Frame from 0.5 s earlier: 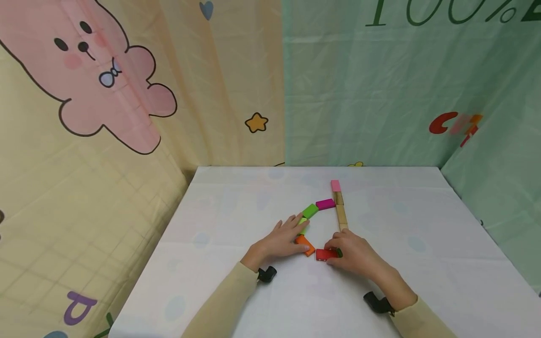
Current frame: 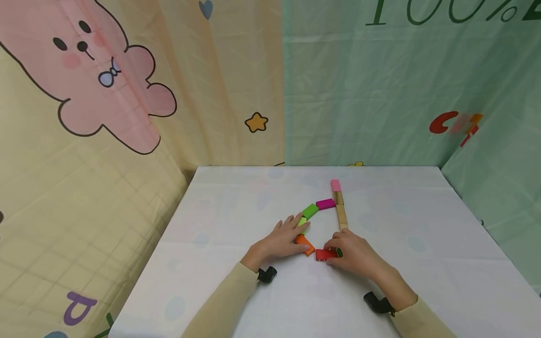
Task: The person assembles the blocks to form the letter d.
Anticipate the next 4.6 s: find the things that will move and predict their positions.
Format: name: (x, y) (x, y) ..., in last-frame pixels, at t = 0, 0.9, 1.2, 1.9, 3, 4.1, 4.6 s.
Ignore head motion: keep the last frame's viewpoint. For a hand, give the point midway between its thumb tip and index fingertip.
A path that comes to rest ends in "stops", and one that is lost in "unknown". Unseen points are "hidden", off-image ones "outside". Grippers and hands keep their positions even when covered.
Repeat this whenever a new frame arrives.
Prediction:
right hand: (324, 260) (324, 258) (326, 255) (338, 257) (338, 259) (333, 260) (333, 260)

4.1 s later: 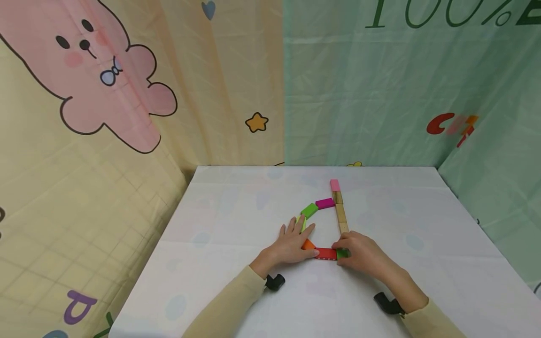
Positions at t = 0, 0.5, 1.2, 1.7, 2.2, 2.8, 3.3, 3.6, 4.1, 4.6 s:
small yellow cube block: hidden hidden hidden hidden (365, 249) (366, 250) (367, 251) (364, 252) (358, 253) (353, 253)
right hand: (334, 259) (333, 258) (335, 252) (350, 245) (361, 249) (365, 257) (366, 257) (363, 258) (357, 259) (352, 258)

